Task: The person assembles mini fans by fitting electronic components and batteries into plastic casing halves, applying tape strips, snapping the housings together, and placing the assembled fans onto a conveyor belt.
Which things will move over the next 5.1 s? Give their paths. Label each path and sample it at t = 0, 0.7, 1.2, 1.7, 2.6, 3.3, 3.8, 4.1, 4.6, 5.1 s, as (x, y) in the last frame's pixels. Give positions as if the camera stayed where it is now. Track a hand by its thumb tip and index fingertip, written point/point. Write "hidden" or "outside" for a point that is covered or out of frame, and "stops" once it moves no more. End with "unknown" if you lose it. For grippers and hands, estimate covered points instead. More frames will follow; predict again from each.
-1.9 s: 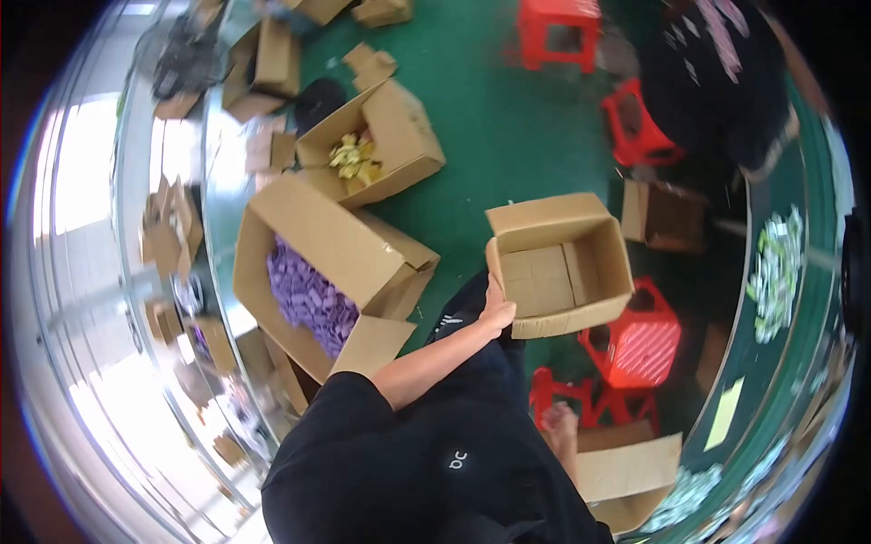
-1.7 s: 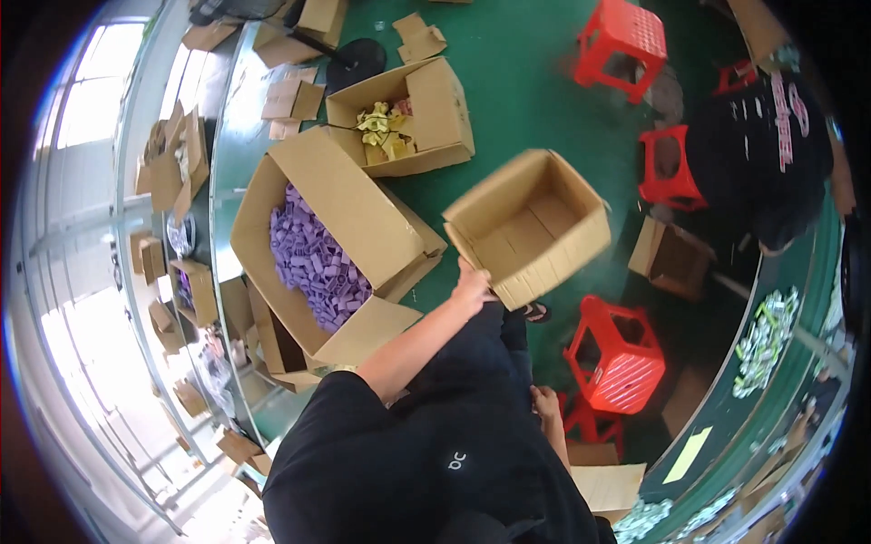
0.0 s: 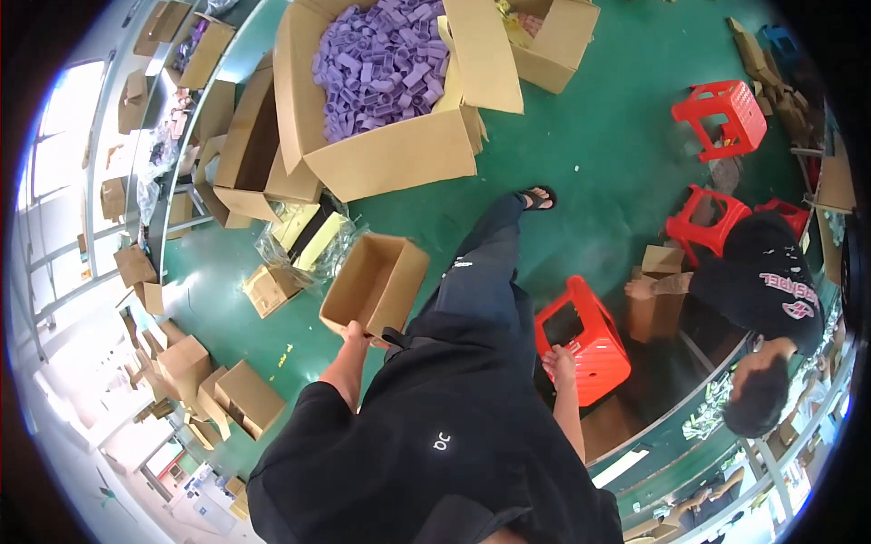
small open cardboard box: (374, 286) (469, 199) (469, 199) hidden hidden hidden hidden hidden hidden hidden
left hand: (356, 316)/(350, 316) (415, 236)/(412, 235) (544, 171)/(533, 175) (573, 244)/(563, 244) (675, 345)/(696, 320) (702, 392)/(728, 385) (678, 400)/(693, 401) (609, 396)/(611, 397) (604, 390)/(607, 389) (607, 384)/(601, 387)
right hand: (556, 343)/(551, 345) (526, 362)/(518, 362) (482, 329)/(475, 325) (549, 377)/(544, 374) (630, 429)/(636, 446) (690, 402)/(696, 412) (669, 425)/(675, 431) (647, 435)/(645, 449) (688, 424)/(692, 434) (686, 483)/(674, 499)

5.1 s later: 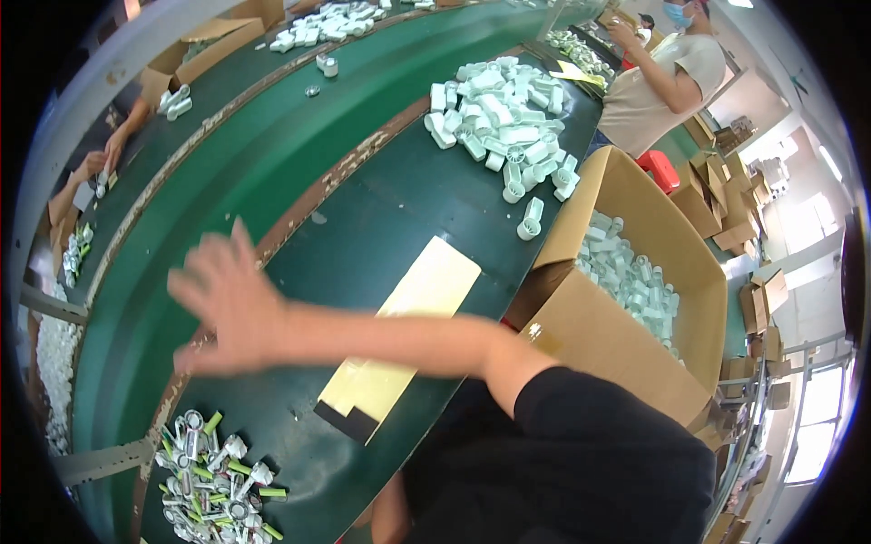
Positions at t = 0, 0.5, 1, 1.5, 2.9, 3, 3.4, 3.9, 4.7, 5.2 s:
mint green fan casing half: hidden hidden (428, 194) (400, 220) (400, 220) (400, 220) (400, 220) (352, 232) (323, 397) (352, 422)
fan electronics half with green battery: hidden hidden hidden hidden (302, 345) (350, 308) (383, 299) (389, 291) (392, 309) (413, 408)
left hand: (437, 427)/(432, 407) (472, 436)/(481, 412) (424, 349)/(403, 320) (430, 362)/(412, 321) (376, 424)/(348, 397) (373, 423)/(347, 396) (367, 259)/(356, 260) (355, 248)/(344, 252) (333, 396)/(313, 370) (343, 419)/(346, 381)
right hand: (191, 357)/(185, 269) (459, 114)/(480, 87) (430, 180)/(443, 135) (453, 204)/(440, 181) (315, 373)/(310, 343) (352, 337)/(355, 310) (375, 317)/(382, 294) (385, 315)/(388, 288) (396, 326)/(388, 296) (427, 409)/(400, 400)

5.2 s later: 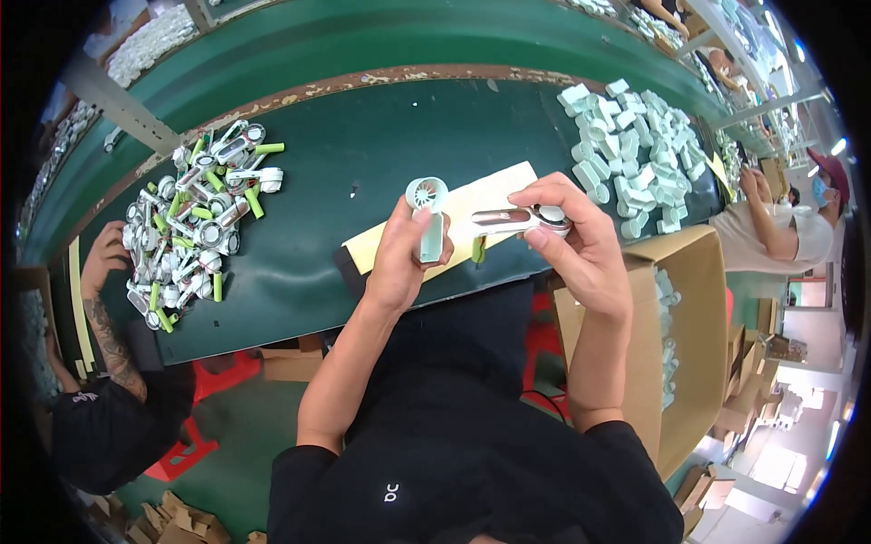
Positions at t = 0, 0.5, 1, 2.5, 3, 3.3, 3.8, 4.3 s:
mint green fan casing half: (427, 215) (455, 236) (454, 238) (430, 216) (338, 210) (350, 221) (356, 224) (386, 214)
fan electronics half with green battery: (517, 219) (495, 196) (492, 205) (482, 209) (361, 200) (374, 212) (380, 213) hidden
small black tape strip: hidden hidden hidden hidden hidden hidden (397, 288) (397, 251)
left hand: (420, 208)/(443, 189) (438, 220)/(472, 191) (450, 252)/(432, 179) (427, 241)/(405, 174) (345, 247)/(313, 179) (358, 263)/(327, 193) (362, 263)/(337, 194) (394, 275)/(357, 184)
right hand: (528, 229)/(515, 203) (508, 203)/(501, 182) (502, 212)/(496, 190) (493, 222)/(496, 199) (389, 293)/(381, 269) (388, 295)/(378, 275) (405, 291)/(409, 282) (413, 244)/(417, 239)

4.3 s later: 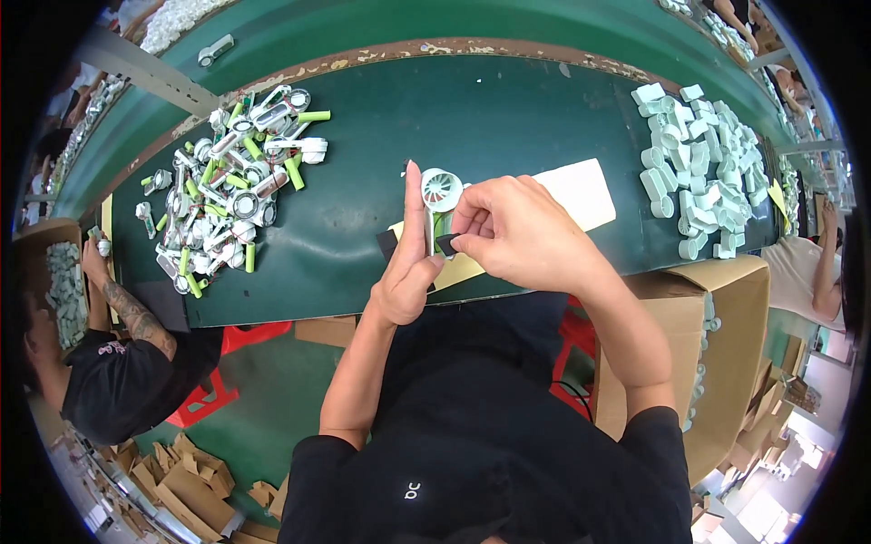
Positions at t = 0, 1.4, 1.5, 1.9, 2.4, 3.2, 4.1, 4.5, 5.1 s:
mint green fan casing half: (438, 204) (454, 196) (451, 199) (462, 212) (455, 218) (470, 211) (466, 205) (474, 217) (471, 218)
fan electronics half with green battery: hidden hidden (482, 211) (488, 218) (505, 229) (510, 231) (501, 218) (509, 227) (499, 231)
small black tape strip: (446, 245) (465, 219) (456, 214) (456, 228) hidden hidden hidden hidden hidden
left hand: (440, 270)/(409, 164) (462, 225)/(435, 168) (456, 226)/(430, 168) (449, 229)/(440, 167) (453, 228)/(443, 176) (488, 231)/(468, 169) (470, 218)/(480, 180) (481, 242)/(472, 176) (471, 240)/(449, 165)
right hand: (465, 240)/(470, 234) (465, 226)/(484, 193) (478, 212)/(537, 142) (520, 196)/(492, 205) (521, 225)/(530, 190) (505, 258)/(523, 205) (502, 242)/(512, 190) (509, 236)/(515, 193) (505, 238)/(508, 200)

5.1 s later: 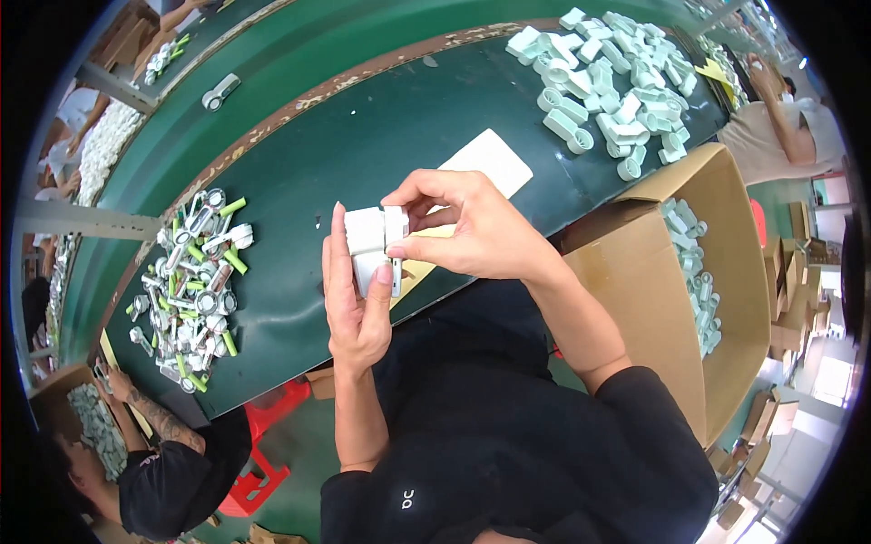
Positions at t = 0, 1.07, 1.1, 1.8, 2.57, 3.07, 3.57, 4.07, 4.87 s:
mint green fan casing half: (366, 245) (406, 257) (407, 258) (402, 254) (359, 230) (270, 138) (217, 81) (290, 25) (290, 25)
fan electronics half with green battery: (396, 245) (430, 249) (430, 249) (423, 261) (362, 232) (274, 136) (222, 76) (296, 22) (296, 22)
left hand: (379, 262)/(334, 207) (408, 282)/(399, 232) (411, 286)/(405, 240) (426, 284)/(387, 234) (387, 248)/(378, 221) unknown
right hand: (399, 250)/(390, 215) (397, 206)/(401, 200) (401, 201)/(406, 199) (405, 183)/(403, 208) (425, 183)/(428, 183) (446, 193)/(445, 207) (423, 222)/(430, 225) (433, 219)/(440, 223) (404, 219)/(398, 183)

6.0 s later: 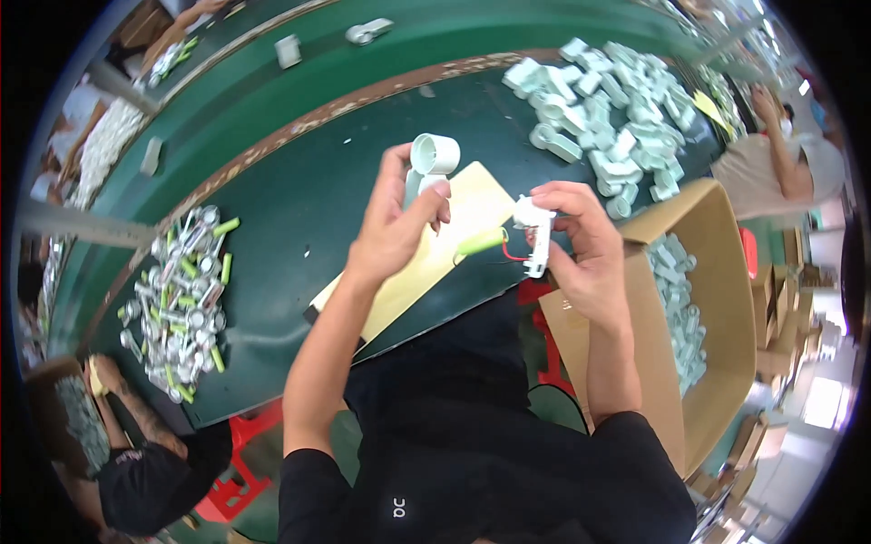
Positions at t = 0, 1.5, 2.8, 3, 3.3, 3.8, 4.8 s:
mint green fan casing half: (430, 166) (400, 249) (405, 259) (401, 260) (400, 261) (396, 268) (297, 298)
fan electronics half with green battery: (535, 234) (453, 263) (422, 232) (417, 234) (415, 235) (436, 206) (323, 295)
left hand: (447, 183)/(441, 164) (399, 263)/(424, 234) (412, 294)/(380, 226) (405, 291)/(372, 226) (396, 290)/(372, 224) (396, 305)/(380, 229) (309, 325)/(289, 278)
right hand: (539, 243)/(536, 202) (468, 217)/(416, 223) (450, 204)/(397, 200) (448, 208)/(396, 201) (447, 209)/(395, 201) (463, 205)/(417, 179) (367, 345)/(355, 326)

